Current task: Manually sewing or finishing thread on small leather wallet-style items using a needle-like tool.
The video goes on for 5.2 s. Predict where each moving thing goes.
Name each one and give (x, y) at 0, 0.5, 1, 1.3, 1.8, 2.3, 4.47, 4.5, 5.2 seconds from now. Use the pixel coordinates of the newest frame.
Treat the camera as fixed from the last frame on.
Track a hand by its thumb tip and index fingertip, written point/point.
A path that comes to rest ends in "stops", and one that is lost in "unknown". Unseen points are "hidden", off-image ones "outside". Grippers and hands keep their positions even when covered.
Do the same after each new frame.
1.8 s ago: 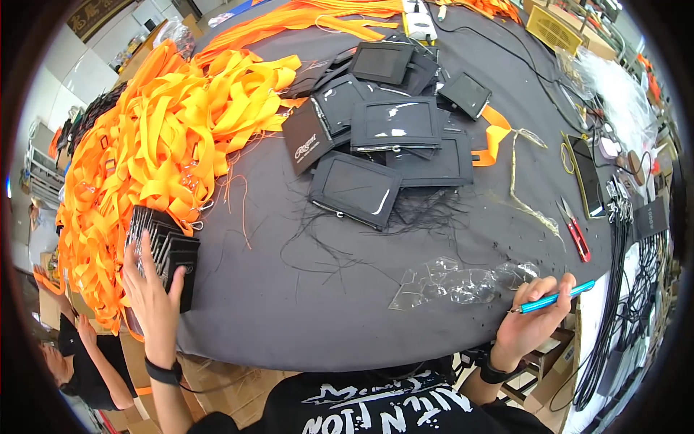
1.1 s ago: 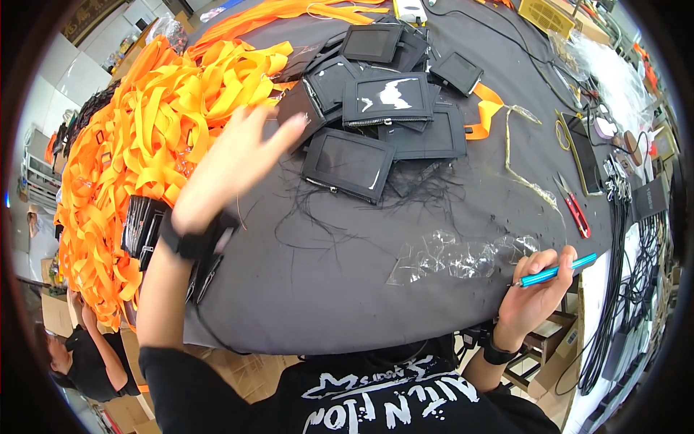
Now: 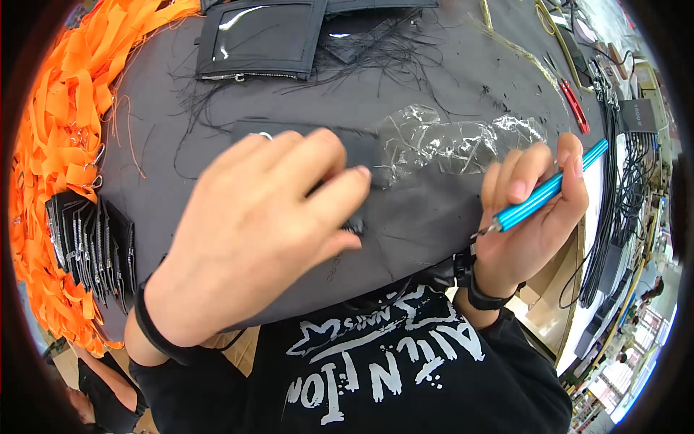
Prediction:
blue pen-shaped thread burner: (548, 191) (487, 186) (460, 173) (467, 173) (471, 174) (471, 173) (485, 162) (483, 162) (476, 164)
black zippered card wallet: (309, 163) (292, 149) hidden hidden hidden hidden (339, 205) (338, 207) (337, 215)
left hand: (337, 245)/(357, 183) (336, 215)/(340, 196) (347, 199)/(322, 176) (363, 207)/(326, 181) (360, 210)/(330, 184) (341, 192)/(323, 177) (366, 147)/(361, 149) (365, 147)/(360, 149) (352, 146)/(340, 145)
right hand: (583, 158)/(561, 151) (524, 136)/(494, 138) (505, 137)/(471, 118) (504, 141)/(470, 112) (508, 146)/(475, 110) (512, 146)/(476, 102) (529, 139)/(497, 121) (529, 138)/(496, 121) (523, 135)/(487, 122)

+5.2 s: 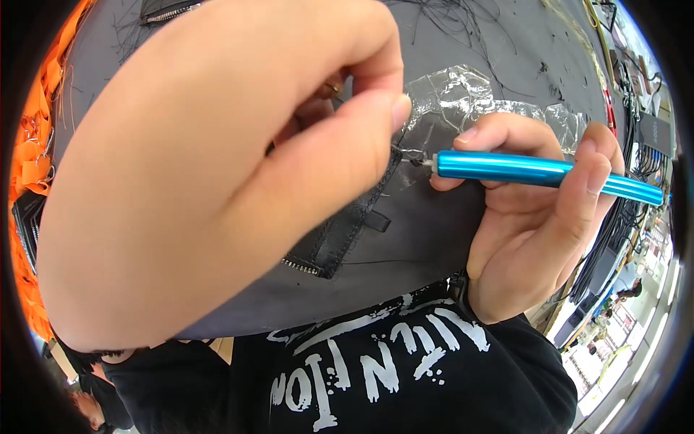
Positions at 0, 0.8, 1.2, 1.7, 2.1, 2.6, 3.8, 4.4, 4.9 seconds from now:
blue pen-shaped thread burner: (544, 173) (539, 134) (595, 186) (528, 141) (501, 151) (490, 168) (526, 173) (629, 228) (614, 198)
black zippered card wallet: (342, 217) (271, 167) (299, 146) (429, 109) (410, 102) (404, 105) (409, 106) (422, 140) (224, 80)
left hand: (379, 116)/(358, 112) (188, 158)/(166, 129) (217, 188)/(156, 155) (216, 129)/(240, 126) (243, 140)/(268, 139) (236, 152)/(248, 158) (216, 131)/(201, 111) (334, 178)/(389, 82) (190, 5)/outside
right hand: (616, 162)/(564, 119) (605, 122)/(565, 99) (643, 200)/(626, 159) (604, 129)/(550, 80) (610, 160)/(530, 95) (582, 198)/(522, 98) (600, 146)/(545, 103) (664, 224)/(654, 204) (649, 193)/(633, 166)

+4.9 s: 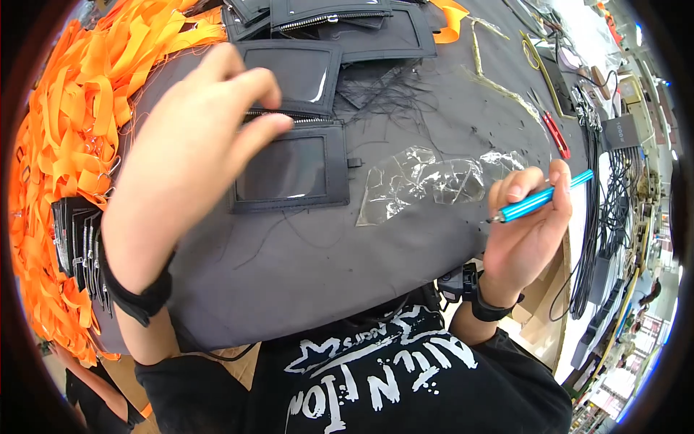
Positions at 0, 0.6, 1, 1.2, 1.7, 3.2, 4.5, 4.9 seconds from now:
blue pen-shaped thread burner: (541, 197) (522, 182) (523, 184) (520, 188) (447, 180) (442, 177) (475, 194) (468, 190)
black zippered card wallet: (291, 163) (327, 200) (323, 194) (307, 192) (315, 224) (318, 223) (291, 197) (312, 166)
left hand: (270, 118)/(256, 107) (337, 217)/(320, 175) (344, 222)/(342, 186) (342, 198)/(338, 187) (352, 181)/(336, 177) (355, 184)/(325, 177) (299, 269)/(247, 251) (342, 254)/(321, 226)
right hand: (571, 180)/(551, 168) (550, 161)/(529, 160) (550, 162)/(530, 165) (547, 166)/(527, 165) (477, 154)/(452, 143) (465, 153)/(450, 141) (507, 161)/(475, 161) (499, 163)/(472, 149)

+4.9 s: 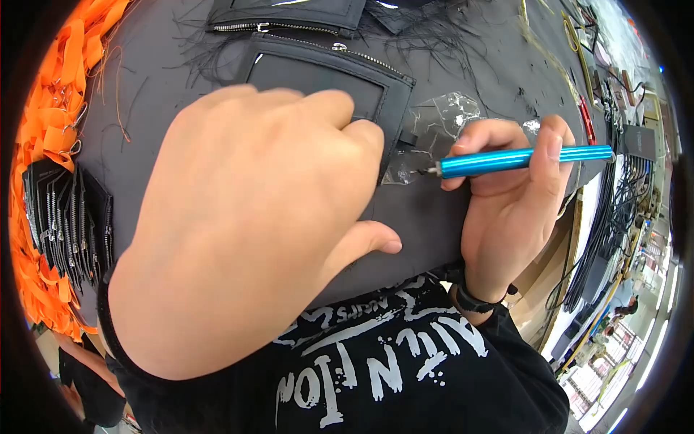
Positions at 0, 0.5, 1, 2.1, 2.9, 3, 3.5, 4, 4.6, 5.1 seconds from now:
blue pen-shaped thread burner: (520, 158) (504, 150) (498, 149) (546, 192) (499, 150) (497, 158) (471, 142) (464, 143) (532, 187) (582, 174)
black zippered card wallet: (329, 92) (358, 92) (351, 95) (392, 129) (406, 147) (402, 149) (385, 161) (382, 161) (404, 140) (440, 94)
left hand: (357, 216)/(335, 176) (351, 201)/(362, 172) (358, 223)/(368, 188) (295, 145)/(293, 95) (304, 150)/(309, 115) (299, 150)/(317, 114) (270, 163)/(283, 149) unknown
right hand: (563, 137)/(532, 112) (533, 122)/(500, 120) (531, 124)/(497, 105) (585, 161)/(556, 151) (556, 130)/(517, 108) (556, 129)/(517, 111) (529, 115)/(492, 111) (524, 116)/(490, 119) (583, 164)/(551, 135) (599, 160)/(586, 165)

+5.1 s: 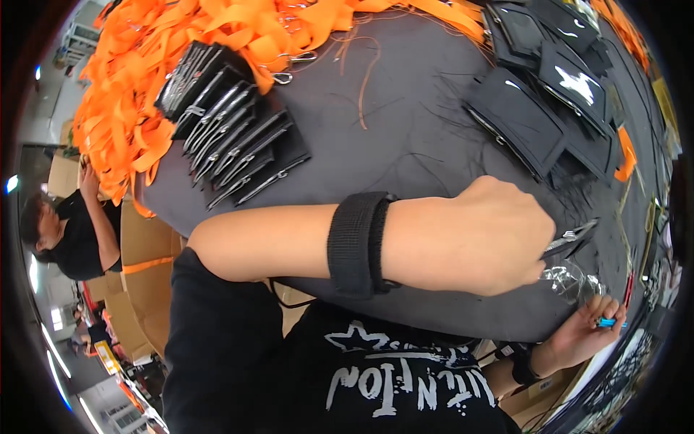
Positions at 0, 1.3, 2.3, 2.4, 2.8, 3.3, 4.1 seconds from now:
black zippered card wallet: (566, 239) (396, 74) (289, 76) (156, 84) (157, 174) (161, 179) hidden
left hand: (522, 264)/(512, 234) (381, 115)/(379, 79) (206, 111)/(216, 58) (141, 139)/(135, 119) (139, 182)/(153, 191) (121, 187)/(133, 206) (458, 39)/(445, 24)

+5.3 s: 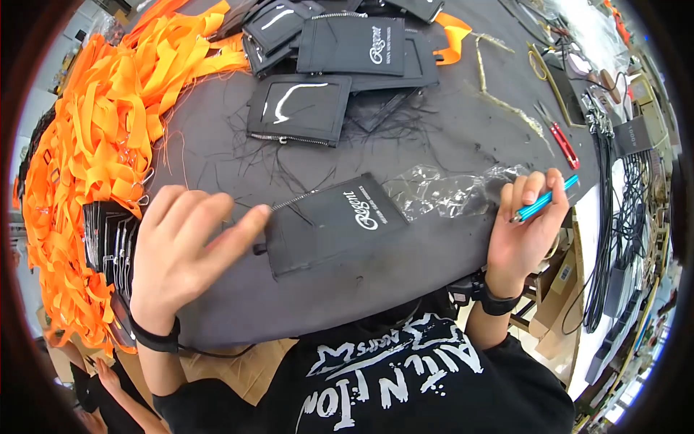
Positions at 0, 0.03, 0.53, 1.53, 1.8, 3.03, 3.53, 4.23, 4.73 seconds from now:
blue pen-shaped thread burner: (544, 201) (543, 200) (534, 196) (459, 199) (453, 206) (415, 251) (370, 248) (358, 259) (348, 253)
black zippered card wallet: (334, 225) (331, 224) (343, 246) (369, 244) (368, 251) (348, 246) (343, 237) (350, 233) (331, 237)
left hand: (225, 230)/(255, 209) (215, 230)/(242, 208) (357, 187)/(338, 172) (379, 200)/(357, 219) (415, 189)/(387, 214) (274, 249)/(277, 225) (268, 268)/(279, 264) (252, 284)/(267, 272) (254, 231)/(267, 215)
right hand: (561, 181)/(547, 179) (561, 180)/(547, 179) (557, 174)/(540, 178) (481, 162)/(464, 159) unknown

